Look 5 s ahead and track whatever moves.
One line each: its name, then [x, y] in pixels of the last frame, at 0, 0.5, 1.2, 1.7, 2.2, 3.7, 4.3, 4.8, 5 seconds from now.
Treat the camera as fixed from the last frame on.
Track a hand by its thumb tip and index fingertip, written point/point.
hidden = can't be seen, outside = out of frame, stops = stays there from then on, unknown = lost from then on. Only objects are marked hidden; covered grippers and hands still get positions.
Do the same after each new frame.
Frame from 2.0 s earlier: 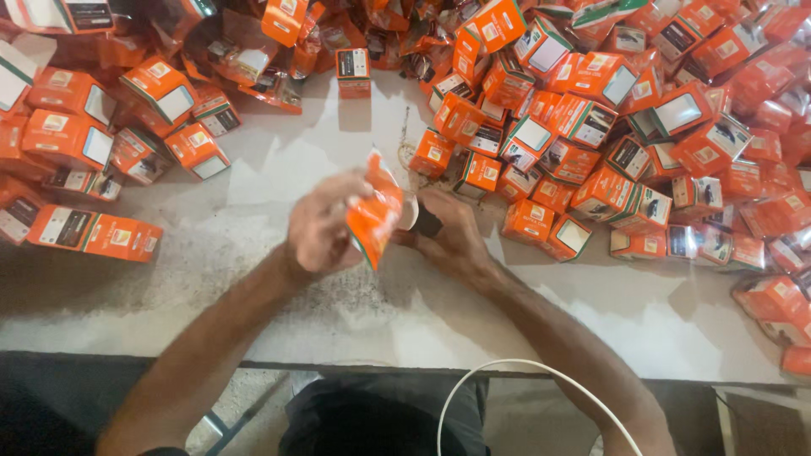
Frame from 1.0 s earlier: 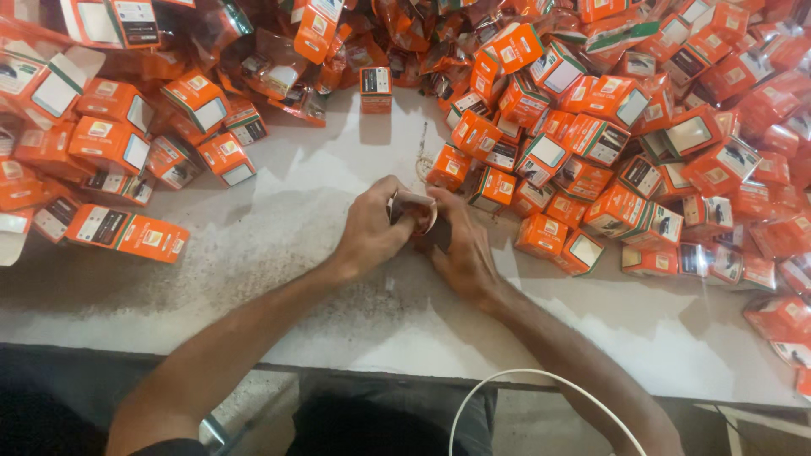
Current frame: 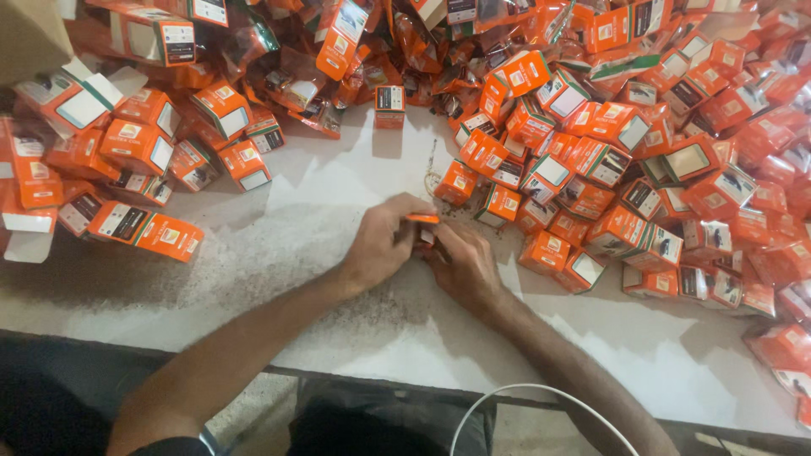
small orange carton: [422, 232] [423, 230] [620, 132] hidden hidden hidden hidden hidden hidden
orange plastic pouch: hidden hidden hidden hidden hidden hidden [398, 132] [363, 163] [375, 160]
small orange carton: [456, 184] [456, 184] [456, 184] [492, 177] hidden hidden hidden hidden hidden
small orange carton: [499, 205] [499, 205] [499, 205] [518, 212] hidden hidden hidden hidden hidden
small orange carton: [545, 253] [545, 253] [545, 253] [556, 259] [573, 244] [578, 239] stops
left hand: [415, 224]/[425, 214] [415, 245]/[416, 233] [414, 232]/[404, 186] [525, 255]/[517, 158] [532, 143]/[519, 88] [454, 117]/[458, 60] [397, 144]/[402, 121] [375, 185]/[376, 168] [391, 187]/[381, 164]
right hand: [424, 252]/[428, 224] [425, 252]/[447, 219] [551, 177]/[604, 149] [528, 272]/[579, 225] [550, 263]/[600, 221] [445, 267]/[462, 215] [445, 268]/[462, 220] [442, 279]/[451, 241] [444, 278]/[451, 241]

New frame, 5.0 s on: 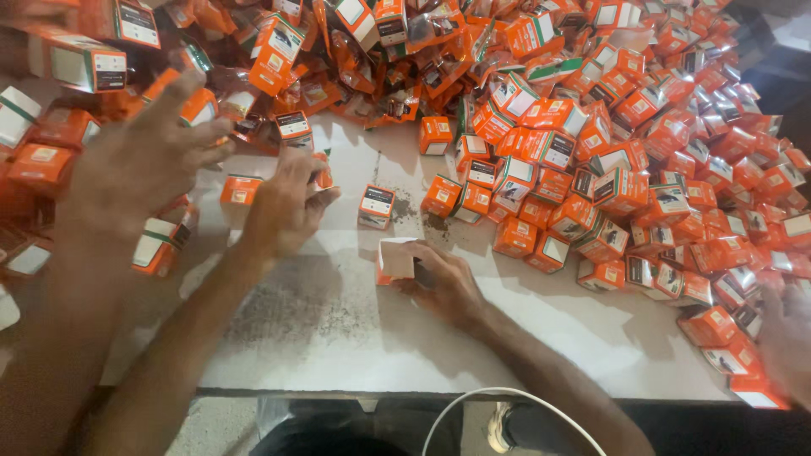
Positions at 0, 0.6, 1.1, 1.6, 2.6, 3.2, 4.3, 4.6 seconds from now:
small orange carton: [398, 262] [409, 273] [395, 255] [393, 254] [402, 258] [520, 166] hidden hidden
orange plastic pouch: [319, 175] [400, 259] [395, 261] [392, 259] hidden hidden hidden hidden
small orange carton: [241, 196] [241, 196] [241, 196] [241, 196] [241, 196] hidden [393, 253] [405, 256]
orange plastic pouch: hidden hidden hidden hidden hidden hidden [385, 145] [372, 245]
left hand: [337, 200]/[326, 179] [410, 284]/[404, 246] [389, 250]/[382, 222] [383, 256]/[393, 241] [391, 275]/[390, 263] [318, 203]/[291, 181] [379, 156]/[378, 135] [368, 240]/[358, 230]
right hand: [395, 287]/[399, 249] [405, 287]/[410, 247] [398, 284]/[413, 238] [404, 281]/[398, 243] [400, 279]/[415, 247] [462, 220]/[518, 193] [396, 281]/[405, 242] [392, 286]/[395, 244]

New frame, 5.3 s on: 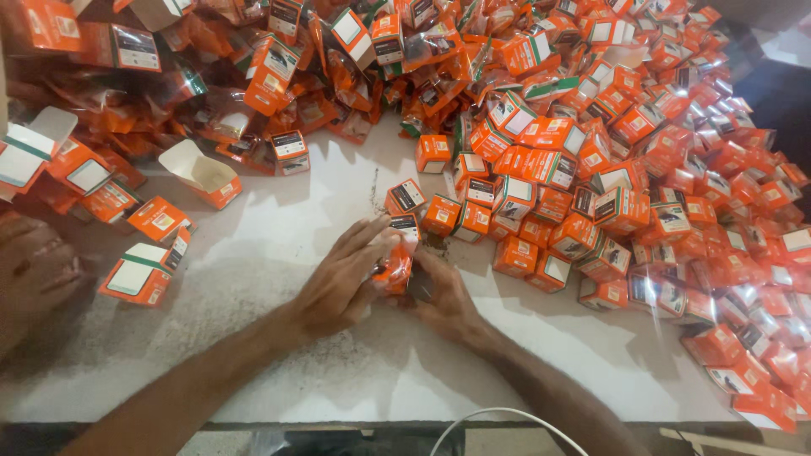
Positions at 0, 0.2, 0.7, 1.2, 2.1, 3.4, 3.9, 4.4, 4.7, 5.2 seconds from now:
small orange carton: [403, 279] [402, 272] [395, 271] [390, 267] [395, 274] hidden hidden hidden hidden hidden
small orange carton: [271, 76] [271, 76] [271, 76] [271, 76] [271, 76] [284, 63] [383, 278] [376, 286] [383, 284] [410, 281]
orange plastic pouch: hidden hidden hidden hidden hidden hidden hidden [378, 165] [366, 203] [411, 272]
left hand: [382, 280]/[400, 251] [394, 278]/[400, 262] [389, 272]/[384, 247] [378, 265]/[385, 259] [386, 277]/[390, 266] [301, 84]/[284, 39] [366, 142]/[358, 127] [392, 173]/[372, 130] [364, 214]/[357, 195] [396, 293]/[400, 280]
right hand: [390, 303]/[394, 252] [390, 303]/[395, 256] [390, 299]/[404, 255] [400, 297]/[396, 258] [406, 295]/[419, 267] [405, 263]/[435, 227] [384, 301]/[394, 255] [378, 312]/[382, 266] [382, 309]/[389, 266] [394, 300]/[401, 263]

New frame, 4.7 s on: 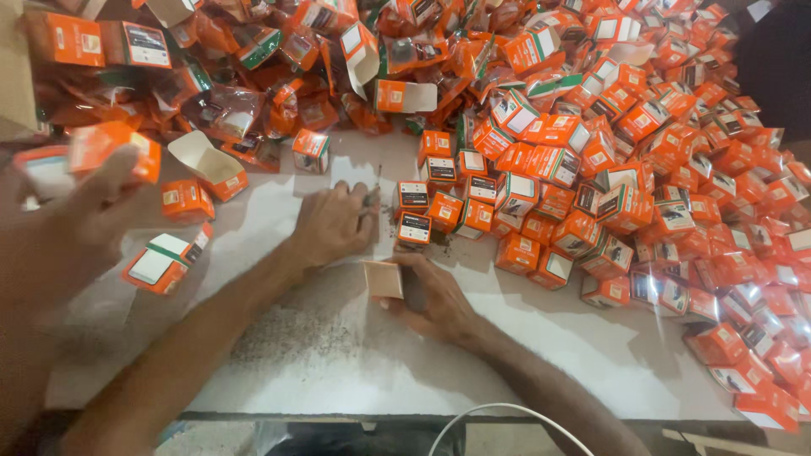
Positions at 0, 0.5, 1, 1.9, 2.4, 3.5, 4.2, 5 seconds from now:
small orange carton: [387, 280] [413, 278] [398, 260] [389, 263] [393, 270] hidden hidden hidden
orange plastic pouch: [370, 200] [414, 269] [400, 266] [388, 270] hidden hidden hidden hidden
small orange carton: [398, 98] [398, 98] [398, 98] [398, 98] [398, 98] [399, 103] [397, 282] [384, 289]
left hand: [368, 211]/[360, 192] [399, 289]/[403, 276] [400, 288]/[396, 276] [378, 261]/[385, 258] [383, 281]/[397, 257] [392, 115]/[397, 74] [279, 126]/[250, 69] [371, 250]/[342, 243]
right hand: [385, 305]/[392, 263] [398, 297]/[404, 259] [397, 295]/[400, 258] [389, 296]/[392, 259] [395, 296]/[408, 264] [404, 275]/[431, 238] [379, 306]/[394, 256] [376, 320]/[383, 283]

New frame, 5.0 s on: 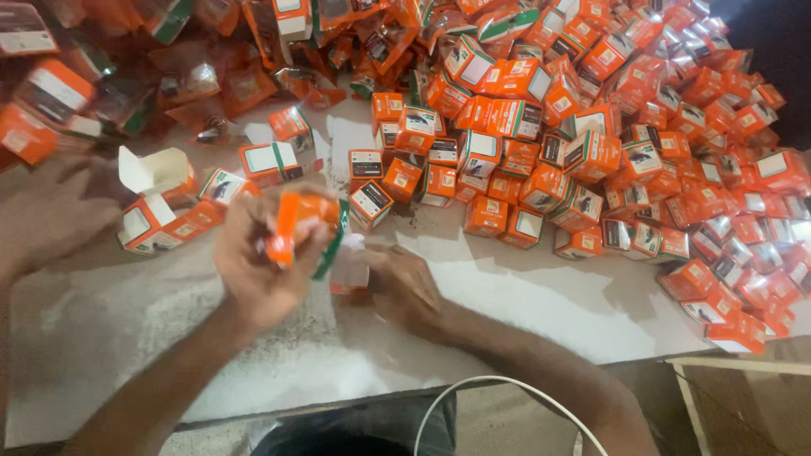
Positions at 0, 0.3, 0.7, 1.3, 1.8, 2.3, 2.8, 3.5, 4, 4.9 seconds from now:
small orange carton: [351, 269] [363, 280] [354, 265] [345, 258] [343, 259] [351, 269] [349, 263] hidden hidden hidden
orange plastic pouch: [304, 228] [367, 283] [360, 267] [347, 259] [343, 267] hidden hidden hidden hidden hidden
small orange carton: [270, 162] [270, 162] [270, 162] [270, 162] [270, 162] [270, 162] [270, 162] [361, 259] [346, 259] [378, 261]
small orange carton: [162, 175] [162, 175] [162, 175] [162, 175] [162, 175] [162, 175] [162, 175] [288, 222] [295, 195] [295, 195]
small orange carton: [228, 190] [228, 190] [228, 190] [228, 190] [228, 190] [228, 190] [228, 190] [326, 289] [196, 258] [196, 258]
left hand: [326, 231]/[292, 229] [357, 292]/[350, 279] [337, 286]/[349, 262] [343, 255]/[341, 245] [327, 254]/[337, 252] [359, 289]/[355, 263] [351, 293]/[347, 275] [331, 253]/[347, 227] [253, 147]/[251, 130] [344, 283]/[346, 265]
right hand: [350, 299]/[351, 261] [357, 304]/[353, 248] [352, 301]/[353, 246] [351, 291]/[364, 238] [356, 292]/[346, 256] [361, 285]/[375, 247] [358, 286]/[366, 239] [364, 277]/[373, 208] [356, 283]/[363, 224] [360, 283]/[358, 238]

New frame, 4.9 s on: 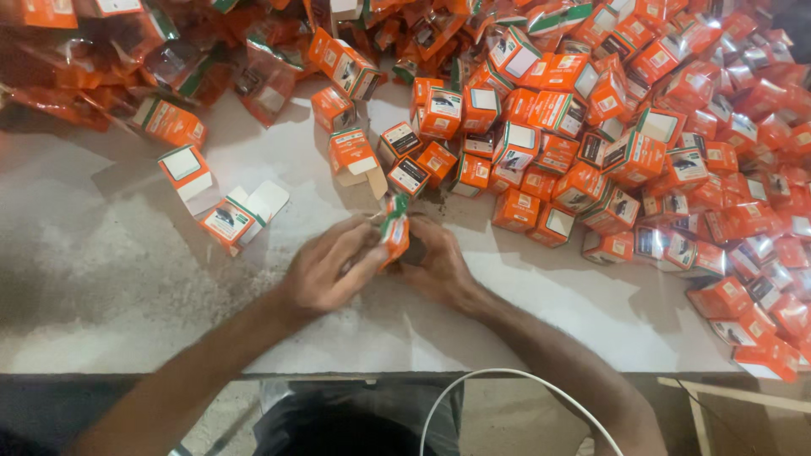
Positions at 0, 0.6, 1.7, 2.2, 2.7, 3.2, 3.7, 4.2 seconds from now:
small orange carton: [403, 247] [399, 251] [376, 239] [373, 240] [380, 245] [379, 245] [376, 251] [377, 253]
orange plastic pouch: [394, 231] [389, 239] [376, 243] [372, 240] hidden hidden hidden hidden
left hand: [370, 264]/[376, 245] [371, 269]/[377, 239] [380, 242]/[369, 205] [368, 238]/[380, 220] [372, 245]/[377, 225] [368, 260]/[375, 243] [370, 266]/[372, 250] [362, 277]/[366, 265]
right hand: [383, 267]/[386, 223] [384, 272]/[386, 221] [376, 271]/[391, 218] [382, 269]/[380, 230] [381, 272]/[383, 243] [380, 268]/[401, 237] [379, 271]/[401, 238] [380, 274]/[382, 233]

